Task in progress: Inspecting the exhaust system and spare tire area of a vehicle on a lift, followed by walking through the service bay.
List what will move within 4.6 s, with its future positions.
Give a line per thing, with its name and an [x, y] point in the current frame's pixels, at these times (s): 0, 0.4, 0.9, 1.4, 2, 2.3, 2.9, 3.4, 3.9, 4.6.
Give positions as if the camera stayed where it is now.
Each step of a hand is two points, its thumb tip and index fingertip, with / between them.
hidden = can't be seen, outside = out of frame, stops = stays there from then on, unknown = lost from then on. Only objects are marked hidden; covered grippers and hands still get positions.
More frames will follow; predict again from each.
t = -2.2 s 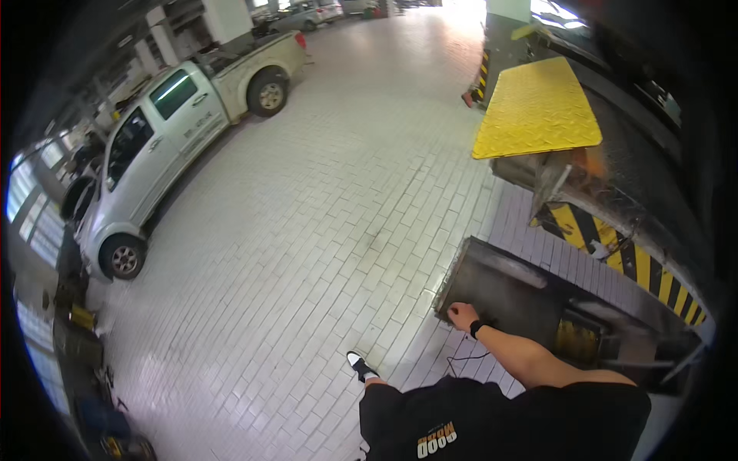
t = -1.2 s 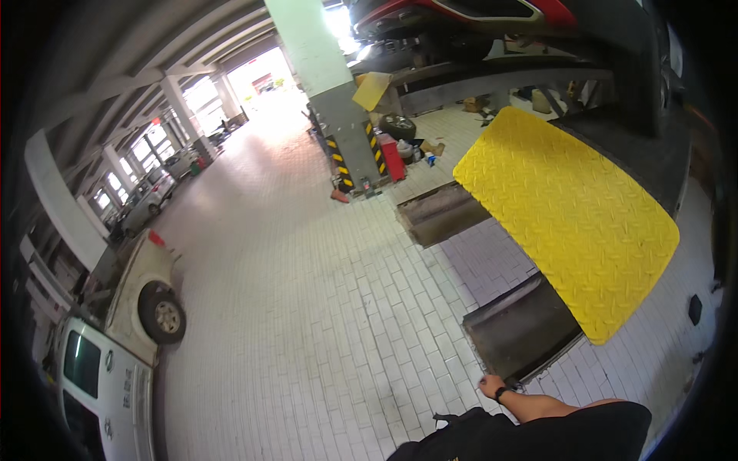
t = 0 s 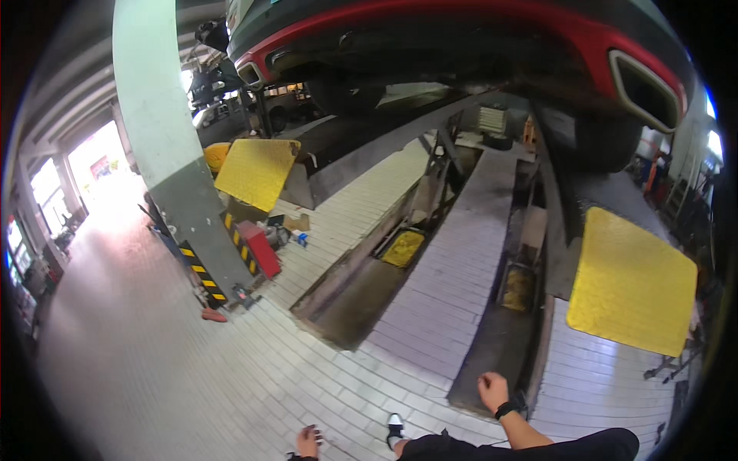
left hand: [310, 431]/[312, 426] [272, 357]/[275, 354] [289, 233]/[290, 225] [345, 261]/[349, 258] [331, 243]/[333, 243] [337, 242]/[338, 242] stops
right hand: [481, 381]/[481, 379] [469, 297]/[468, 293] [519, 233]/[518, 226] [509, 187]/[512, 184] [502, 142]/[504, 137] [493, 84]/[501, 68] [466, 34]/[474, 25] [457, 25]/[463, 21] [455, 25]/[460, 20] [491, 17]/[496, 12]

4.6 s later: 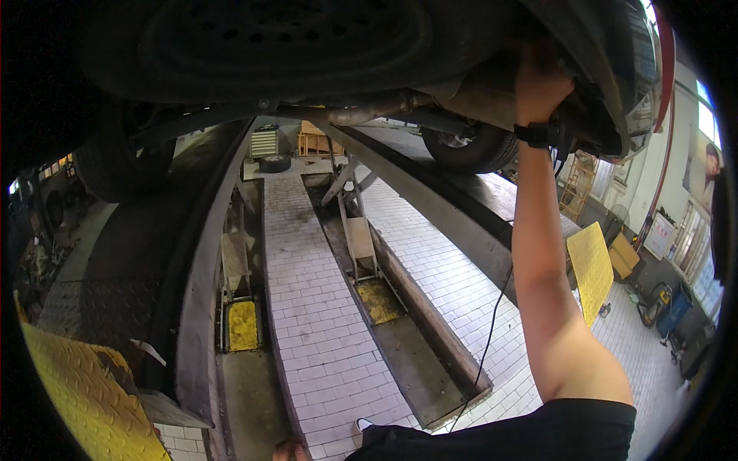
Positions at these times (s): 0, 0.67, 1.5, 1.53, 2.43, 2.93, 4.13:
left hand: [299, 448]/[295, 443] [311, 446]/[309, 440] [330, 440]/[326, 435] [330, 440]/[327, 435] [341, 437]/[339, 430] [332, 440]/[325, 438] [256, 401]/[250, 390]
right hand: [522, 46]/[534, 45] [479, 64]/[491, 60] [427, 81]/[437, 71] [409, 96]/[416, 84] [481, 31]/[511, 15] [474, 41]/[479, 36] [466, 54]/[489, 40]

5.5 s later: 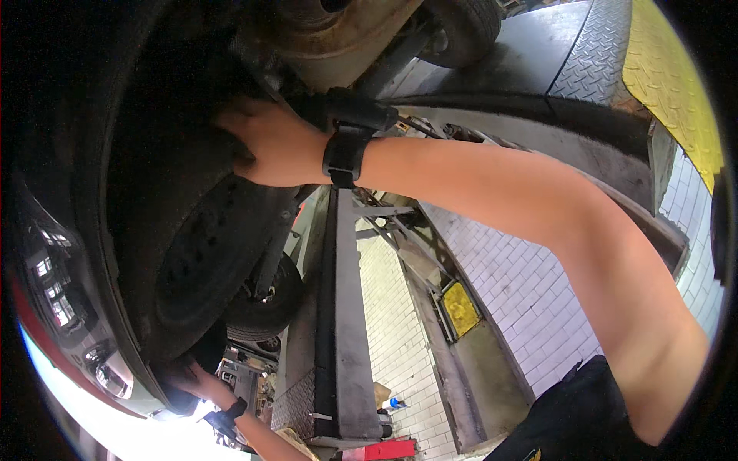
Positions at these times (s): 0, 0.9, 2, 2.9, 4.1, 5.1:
black spare tire on steel rim: [202, 240] [209, 234] [206, 235] [203, 235] [193, 261] [178, 288]
left hand: [188, 359]/[163, 366] [184, 363]/[164, 368] [158, 371]/[153, 375] [156, 376]/[147, 375] [173, 372]/[160, 370] [164, 374]/[147, 368]
right hand: [240, 160]/[219, 111] [273, 160]/[265, 124] [273, 162]/[257, 120] [271, 169]/[261, 122] [276, 163]/[264, 137] [216, 224]/[201, 182]

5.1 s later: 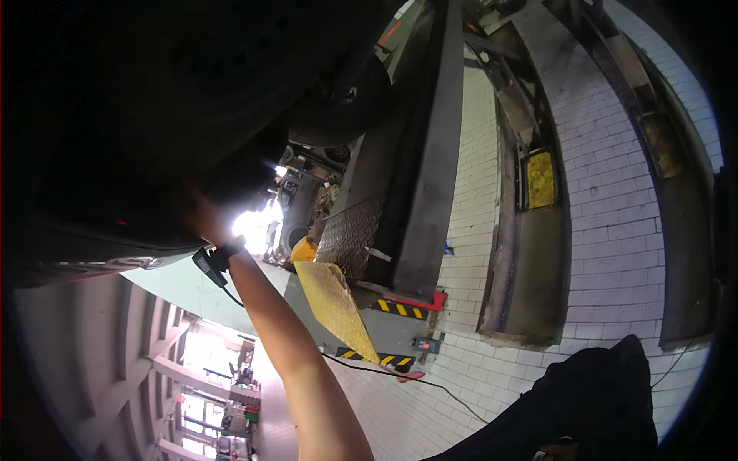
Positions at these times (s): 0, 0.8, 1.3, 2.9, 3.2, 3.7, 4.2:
black spare tire on steel rim: [219, 58] [136, 72] [145, 87] [192, 59] [194, 60] [179, 84] [179, 84]
left hand: [199, 185]/[180, 181] [201, 205]/[164, 197] [202, 212]/[183, 193] [213, 196]/[184, 193] [221, 185]/[190, 182] [214, 200]/[184, 198] [141, 201]/[126, 201]
right hand: outside [185, 197]/[180, 154] unknown

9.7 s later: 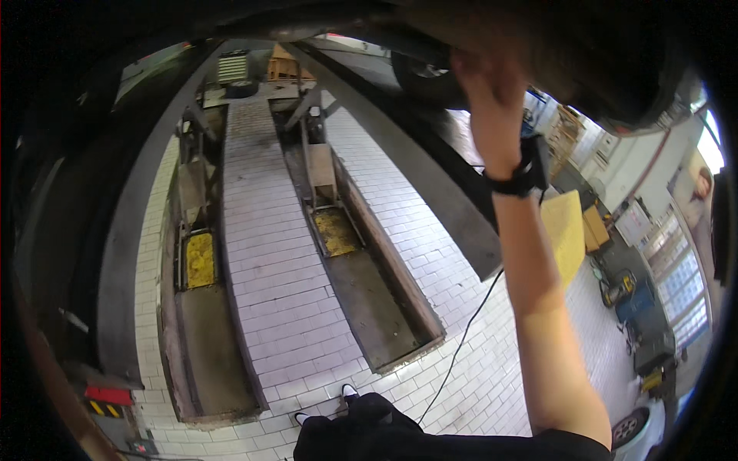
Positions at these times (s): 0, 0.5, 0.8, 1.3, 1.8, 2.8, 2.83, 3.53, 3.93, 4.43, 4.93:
right hand: [459, 75]/[470, 37] [536, 277]/[534, 264] [581, 301]/[582, 292] [582, 317]/[582, 311] [542, 326]/[542, 318] [555, 307]/[549, 307] [555, 306]/[549, 306] [562, 296]/[554, 296] [563, 299]/[554, 300] [559, 296]/[552, 296] [576, 212]/[579, 188]

